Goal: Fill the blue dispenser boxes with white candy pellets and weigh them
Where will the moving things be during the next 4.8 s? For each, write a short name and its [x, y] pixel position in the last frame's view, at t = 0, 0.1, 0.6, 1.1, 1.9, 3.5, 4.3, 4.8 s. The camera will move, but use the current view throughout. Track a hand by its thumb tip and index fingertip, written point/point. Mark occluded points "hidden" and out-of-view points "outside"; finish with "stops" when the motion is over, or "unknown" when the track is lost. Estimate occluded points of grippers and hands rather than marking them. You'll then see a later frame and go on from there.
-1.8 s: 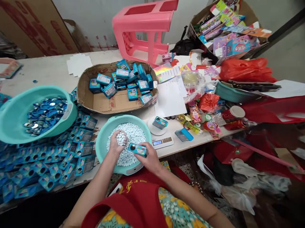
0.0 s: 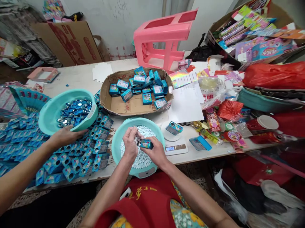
blue candy dispenser box: [146, 144] [145, 145] [153, 146] [156, 143] [145, 146] [144, 147] [186, 165] [200, 165]
left hand: [135, 128]/[137, 132] [135, 128]/[137, 131] [135, 128]/[136, 130] [150, 149]/[149, 148] [130, 128]/[133, 132] [134, 131]/[133, 136] [141, 139]/[140, 141] [152, 132]/[149, 133]
right hand: [141, 148]/[143, 141] [141, 148]/[143, 140] [149, 149]/[152, 141] [153, 145]/[157, 138] [142, 148]/[143, 142] [142, 152]/[145, 143] [183, 169]/[187, 162] [198, 167]/[201, 162]

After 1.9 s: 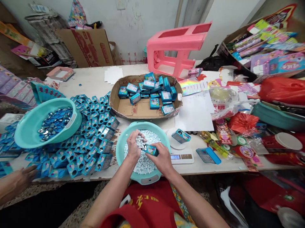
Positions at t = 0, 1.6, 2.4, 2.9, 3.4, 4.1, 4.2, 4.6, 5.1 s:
blue candy dispenser box: [151, 150] [148, 152] [191, 177] [206, 179] [203, 167] [191, 154] [191, 154] [189, 154] [181, 150]
blue candy dispenser box: [181, 136] [181, 136] [181, 136] [181, 136] [182, 135] [115, 120] [116, 120] [119, 123] [116, 122]
left hand: [139, 130]/[141, 134] [140, 134]/[139, 138] [147, 143]/[145, 144] [159, 137]/[156, 137] [180, 134]/[181, 134] [115, 122]/[110, 122] [115, 121]/[110, 122] [120, 125]/[118, 125] unknown
right hand: [148, 153]/[150, 146] [148, 156]/[152, 148] [191, 180]/[195, 173] [207, 181]/[210, 175] [203, 167]/[207, 162] [192, 154]/[195, 149] [192, 154]/[195, 149] [190, 154]/[193, 149] [181, 152]/[184, 146]

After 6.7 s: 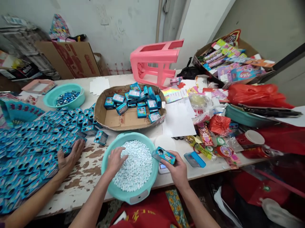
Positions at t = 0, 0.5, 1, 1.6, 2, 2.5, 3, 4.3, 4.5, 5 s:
blue candy dispenser box: [164, 156] [170, 143] [170, 143] [170, 143] [170, 143] [170, 143] [171, 142] [144, 156] [146, 156] [151, 152]
blue candy dispenser box: [142, 112] hidden hidden [160, 176] [175, 186] [177, 175] [173, 162] [150, 177] [150, 176] [156, 177]
right hand: [162, 159]/[166, 152] [173, 148]/[181, 140] [187, 157]/[189, 152] [162, 180]/[165, 160] [173, 186]/[186, 173] [177, 177]/[182, 159] [173, 163]/[170, 148] [148, 189]/[143, 162] [149, 188]/[144, 162] [155, 183]/[149, 158]

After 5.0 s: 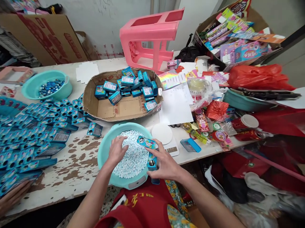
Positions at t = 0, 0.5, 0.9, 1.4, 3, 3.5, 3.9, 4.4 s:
blue candy dispenser box: [147, 142] [108, 136] [78, 144] stops
blue candy dispenser box: [153, 165] [159, 155] [162, 154] [161, 152] [142, 157] [134, 160] [133, 157] [131, 157]
left hand: [129, 143]/[129, 137] [111, 140]/[104, 134] [80, 143]/[72, 146] [128, 155]/[121, 147] [120, 143]/[123, 146] [116, 142]/[119, 146] [115, 141]/[118, 145] [116, 140]/[118, 144]
right hand: [151, 173]/[144, 149] [158, 160]/[157, 140] [171, 145]/[162, 139] [169, 141]/[160, 141] [138, 162]/[143, 152] [130, 161]/[132, 155] [129, 160]/[132, 153] [128, 159]/[130, 151]

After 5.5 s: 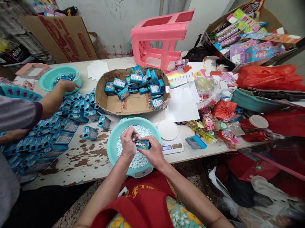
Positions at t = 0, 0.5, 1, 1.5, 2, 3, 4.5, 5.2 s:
blue candy dispenser box: [142, 145] [149, 142] [152, 137] [142, 145] [142, 145] [140, 143] [171, 129] [171, 129]
blue candy dispenser box: [157, 103] [157, 103] [157, 103] [157, 103] [157, 103] [157, 103] hidden [140, 126]
left hand: [134, 127]/[137, 134] [137, 129]/[137, 130] [147, 149]/[146, 148] [129, 132]/[130, 134] [129, 128]/[130, 132] [129, 126]/[130, 132] unknown
right hand: [139, 147]/[142, 140] [147, 145]/[150, 138] [150, 139]/[153, 133] [141, 147]/[142, 141] [138, 148]/[140, 141] [137, 147]/[139, 140] [182, 135]/[188, 127] [162, 139]/[167, 129]

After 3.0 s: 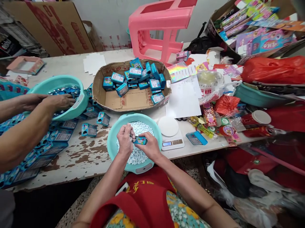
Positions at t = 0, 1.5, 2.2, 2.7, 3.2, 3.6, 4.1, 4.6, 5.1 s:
blue candy dispenser box: [140, 141] [172, 126] stops
blue candy dispenser box: [158, 98] hidden [140, 123] [174, 148] [199, 153] [176, 155] [145, 143] stops
right hand: [138, 145]/[139, 138] [183, 132]/[189, 124] [163, 137]/[168, 127] [177, 147]/[173, 138] [216, 147]/[200, 137] [186, 139]/[166, 141] [142, 146]/[144, 139] stops

